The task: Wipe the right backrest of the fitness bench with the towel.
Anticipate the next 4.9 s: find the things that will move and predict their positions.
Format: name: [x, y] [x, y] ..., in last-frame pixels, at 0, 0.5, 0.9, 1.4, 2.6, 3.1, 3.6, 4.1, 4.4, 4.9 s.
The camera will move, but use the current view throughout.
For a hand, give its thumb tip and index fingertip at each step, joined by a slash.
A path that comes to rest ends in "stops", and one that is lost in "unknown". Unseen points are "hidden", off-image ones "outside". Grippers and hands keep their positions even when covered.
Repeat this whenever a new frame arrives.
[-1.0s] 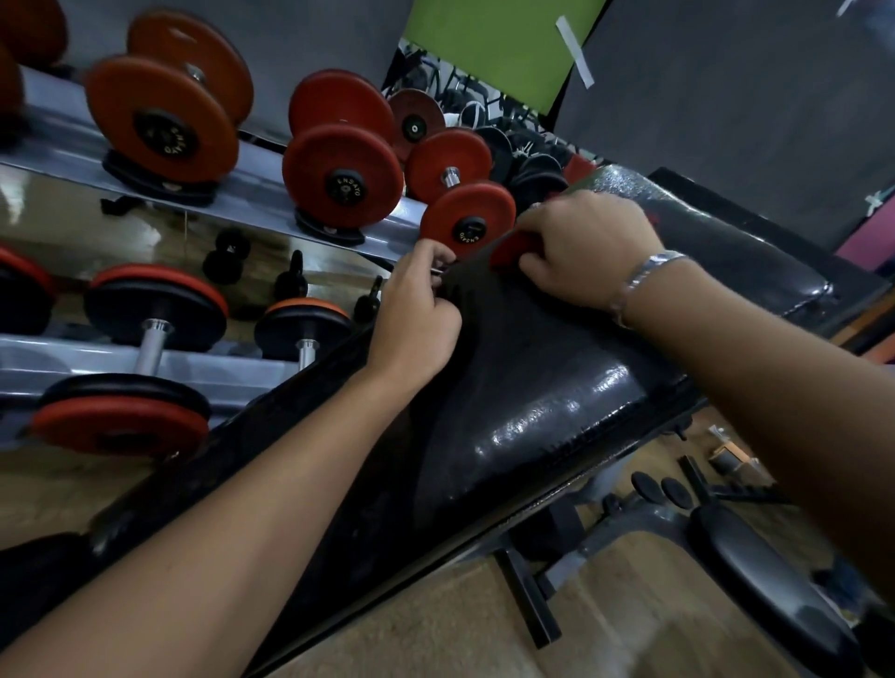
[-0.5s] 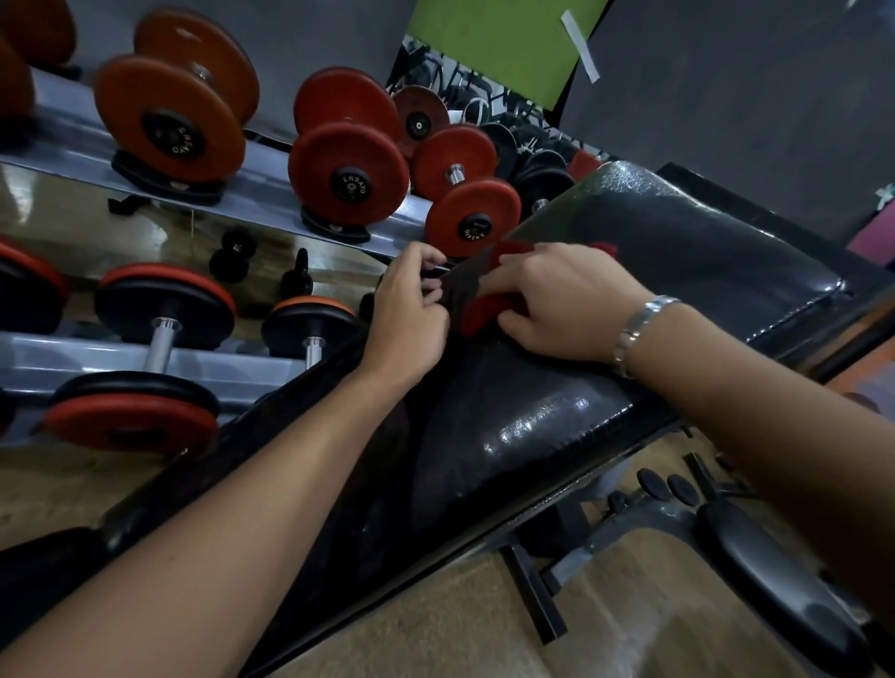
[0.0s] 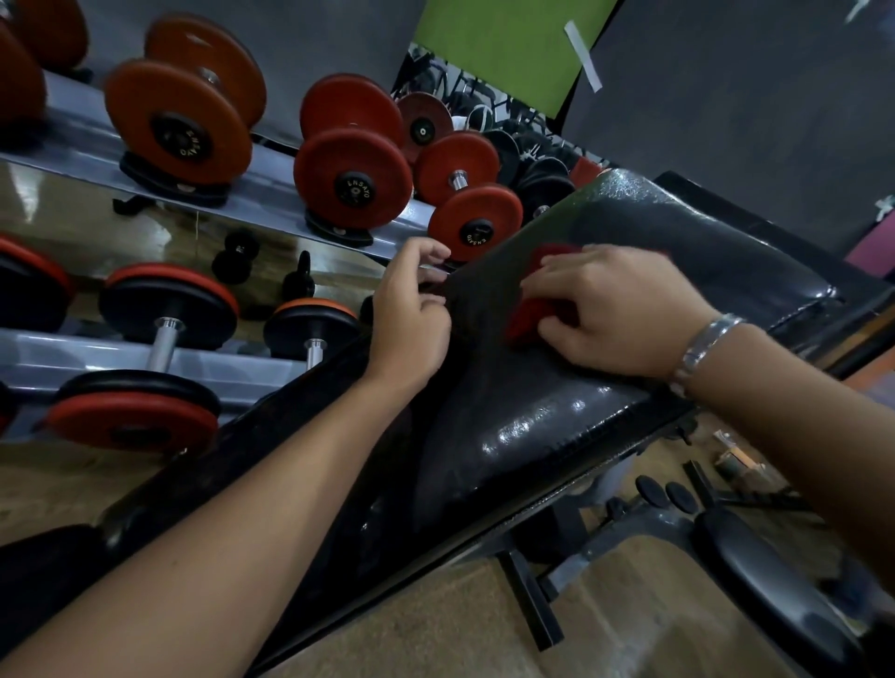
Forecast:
red towel: [543, 291] [461, 268] [473, 301] [650, 206] [586, 176] [512, 213] [553, 226] [501, 301] [395, 372] outside
left hand: [424, 314]/[451, 261] [384, 303]/[392, 241] [419, 300]/[440, 255] [559, 262]/[579, 237] [567, 264]/[580, 244] [564, 266]/[575, 244] [382, 336]/[416, 306] [318, 467]/[360, 436] [228, 635]/[280, 610] outside
right hand: [539, 319]/[517, 302] [434, 278]/[427, 269] [486, 320]/[444, 314] [675, 216]/[645, 198] [592, 183]/[575, 171] [520, 216]/[517, 227] [524, 249]/[494, 237] [463, 327]/[447, 311] [371, 391]/[346, 369] outside

